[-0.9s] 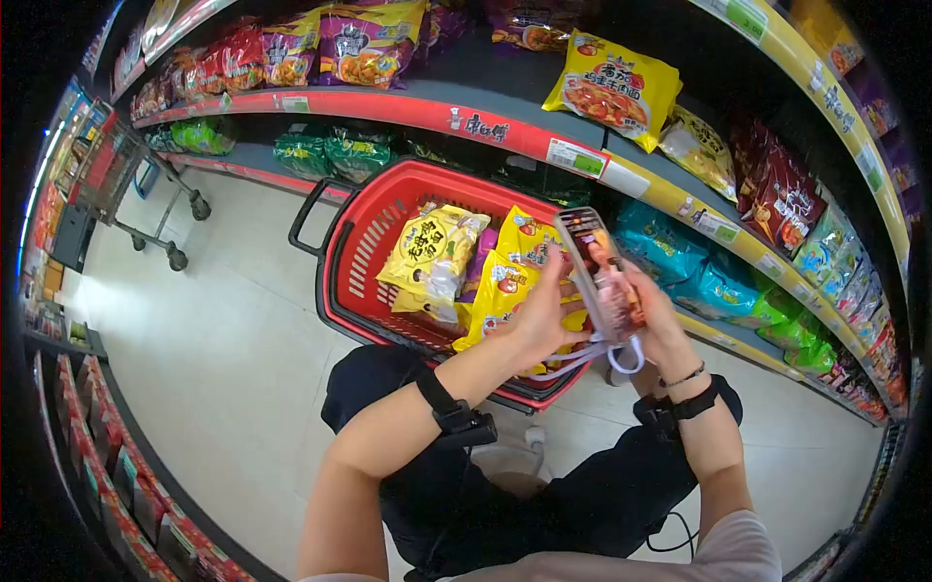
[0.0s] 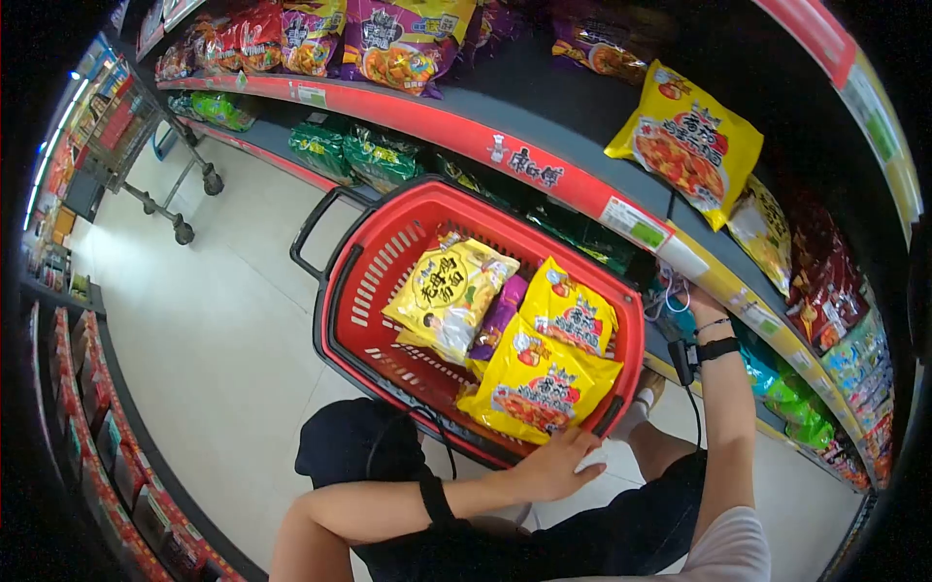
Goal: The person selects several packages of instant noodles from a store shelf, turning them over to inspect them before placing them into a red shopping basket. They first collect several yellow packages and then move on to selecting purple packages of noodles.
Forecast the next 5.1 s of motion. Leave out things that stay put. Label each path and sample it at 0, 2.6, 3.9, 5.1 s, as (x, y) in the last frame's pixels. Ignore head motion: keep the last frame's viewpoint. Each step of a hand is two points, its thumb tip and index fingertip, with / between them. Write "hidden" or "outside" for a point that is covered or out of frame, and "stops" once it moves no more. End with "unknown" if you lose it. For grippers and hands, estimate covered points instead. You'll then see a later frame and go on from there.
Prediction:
left hand: (602, 471)/(595, 443) (587, 491)/(591, 467) (576, 383)/(571, 333) (562, 422)/(570, 376)
right hand: (673, 247)/(653, 247) (541, 125)/(528, 124) (593, 209)/(586, 203) (640, 285)/(654, 269)

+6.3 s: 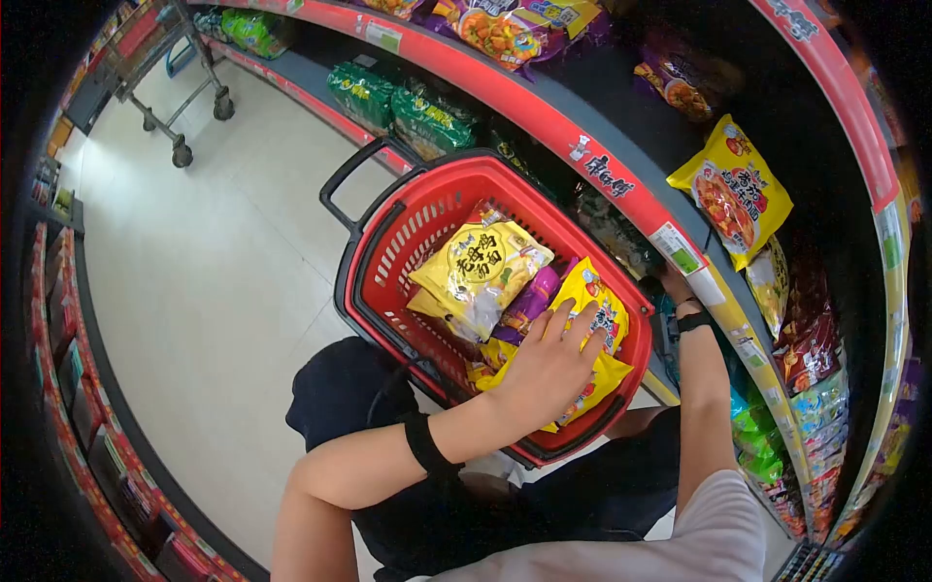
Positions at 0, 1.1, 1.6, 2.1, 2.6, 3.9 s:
bright yellow tomato noodle packet: (582, 381) (582, 381) (582, 381) (582, 381) (583, 374) (656, 317)
left hand: (586, 373)/(598, 330) (580, 379)/(595, 338) (566, 377)/(584, 332) (555, 354)/(576, 318) (566, 330)/(576, 307) (601, 297)/(596, 297)
right hand: (655, 271)/(664, 241) (635, 234)/(648, 215) (635, 330)/(662, 304) (606, 414)/(633, 359) (617, 398)/(636, 377) (720, 326)/(706, 324)

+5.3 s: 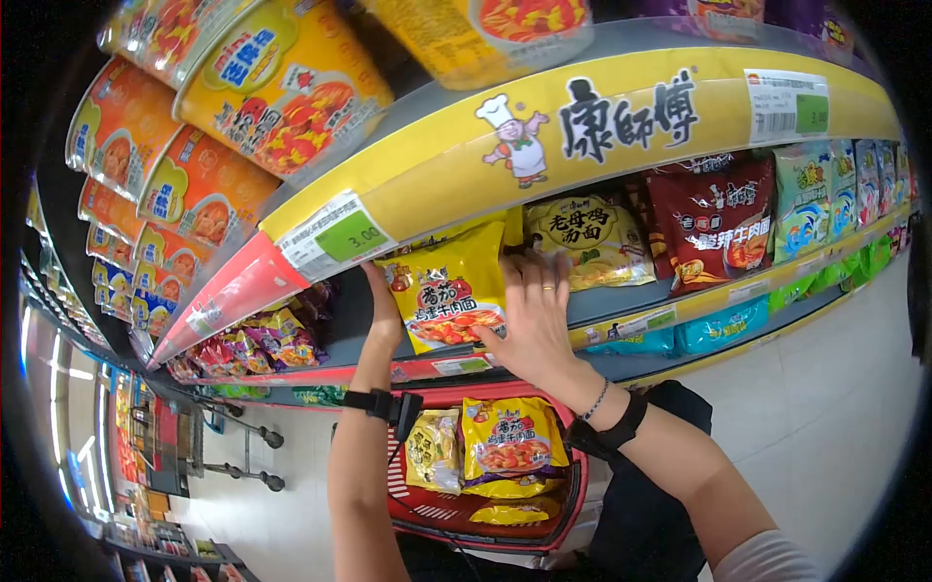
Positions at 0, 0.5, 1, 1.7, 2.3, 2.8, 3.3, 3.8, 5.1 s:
pale yellow chicken soup noodle packet: (433, 450) (433, 450) (433, 450) (433, 450) (434, 445) (401, 461) (402, 461) (431, 439) (583, 263)
left hand: (362, 257)/(398, 249) (370, 255)/(409, 247) (369, 283)/(402, 271) (423, 443)/(394, 423) (414, 455)/(408, 465) (386, 469)/(372, 459) (319, 472)/(352, 444) (409, 474)/(397, 446) (551, 317)/(528, 284)
right hand: (484, 324)/(508, 258) (483, 324)/(514, 261) (485, 316)/(517, 258) (486, 464)/(462, 439) (497, 474)/(475, 460) (472, 461)/(450, 425) (455, 460)/(440, 442) (487, 431)/(488, 432) (645, 287)/(650, 263)

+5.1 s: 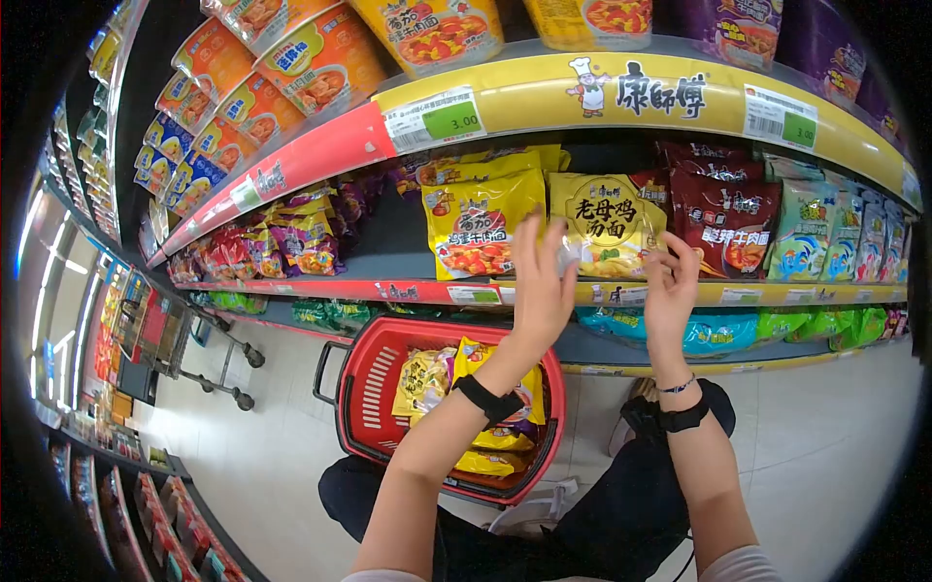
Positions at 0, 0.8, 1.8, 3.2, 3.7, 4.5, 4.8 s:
pale yellow chicken soup noodle packet: (606, 223) (606, 182) (600, 173) stops
pale yellow chicken soup noodle packet: (425, 381) (425, 381) (420, 392) (373, 378) (417, 385) (441, 387) (447, 387)
left hand: (569, 259)/(559, 221) (621, 246)/(624, 215) (431, 375)/(427, 353) (339, 380)/(348, 376) (383, 371)/(395, 355) (408, 364)/(433, 364) (410, 362)/(434, 363)
right hand: (652, 256)/(661, 238) (629, 269)/(637, 255) (523, 357)/(523, 347) (485, 394)/(472, 369) (474, 368)/(471, 362) (493, 351)/(489, 363) (506, 348)/(501, 369)

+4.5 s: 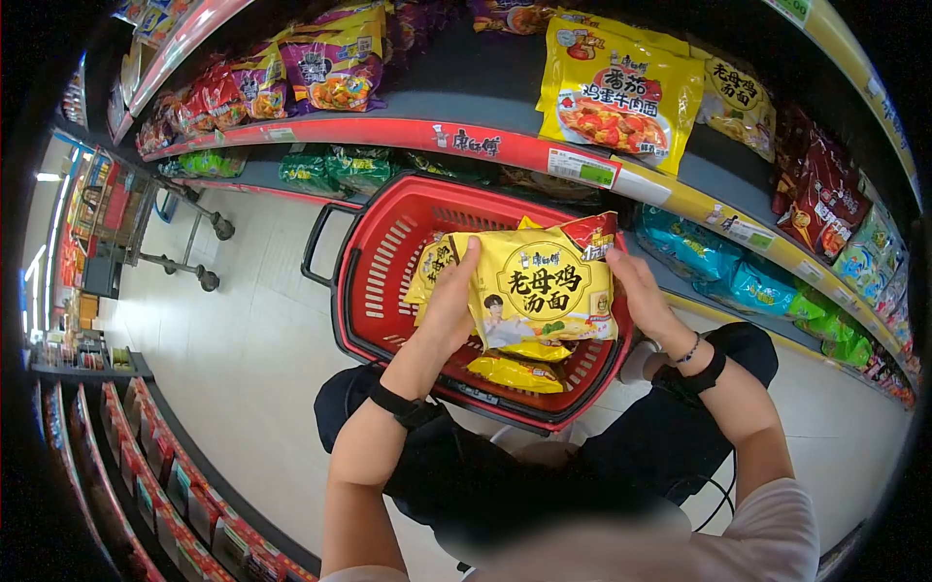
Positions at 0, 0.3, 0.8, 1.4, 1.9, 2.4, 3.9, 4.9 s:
pale yellow chicken soup noodle packet: (542, 284) (548, 285) (560, 281) (560, 270) (566, 272) (582, 272) (603, 299) (752, 142)
left hand: (470, 242)/(497, 246) (476, 240)/(502, 246) (490, 250)/(521, 254) (518, 265)/(527, 273) (506, 263)/(524, 269) (521, 275)/(533, 277) (513, 299)/(516, 305) (720, 170)/(709, 136)
right hand: (613, 248)/(587, 260) (618, 247)/(593, 270) (632, 240)/(605, 265) (626, 257)/(622, 286) (622, 272)/(621, 280) (646, 269)/(652, 266) (653, 254)/(665, 239) (791, 196)/(802, 179)

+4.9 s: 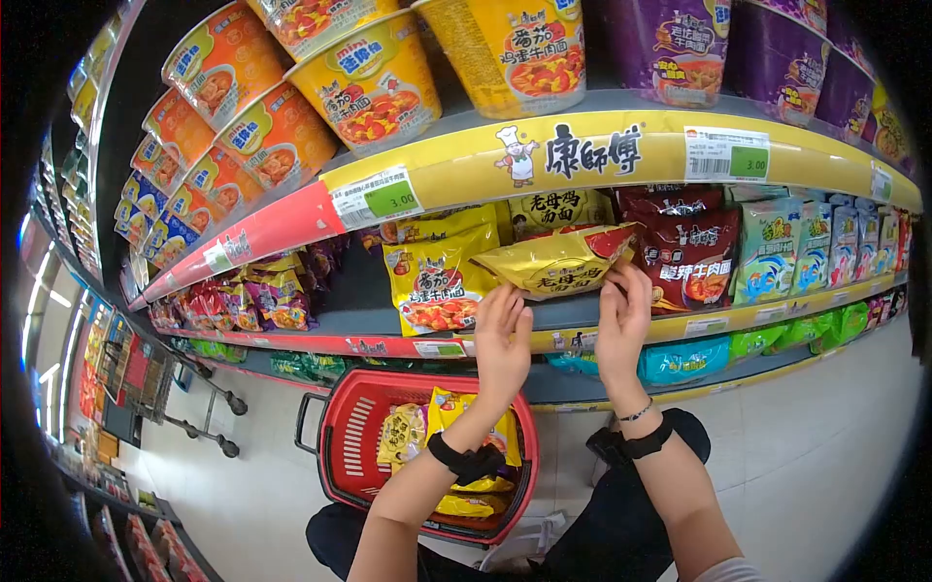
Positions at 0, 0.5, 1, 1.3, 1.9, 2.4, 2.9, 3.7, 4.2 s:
pale yellow chicken soup noodle packet: (561, 262) (560, 237) stops
pale yellow chicken soup noodle packet: (403, 432) (403, 432) (403, 432) (403, 432) (403, 432) (400, 432) (384, 434) (413, 428) (443, 410)
left hand: (526, 310)/(512, 285) (560, 295)/(542, 254) (573, 300)/(575, 269) (551, 351)/(560, 322) (385, 434)/(382, 438) (400, 440)/(407, 446) (370, 457)/(367, 439) (364, 439)/(387, 430) (392, 424)/(411, 414)
right hand: (610, 288)/(621, 263) (590, 290)/(599, 255) (585, 287)/(578, 267) (583, 290)/(580, 275) (466, 466)/(444, 446) (446, 456)/(439, 441) (421, 424)/(428, 407) (443, 397)/(441, 398) (483, 374)/(472, 374)

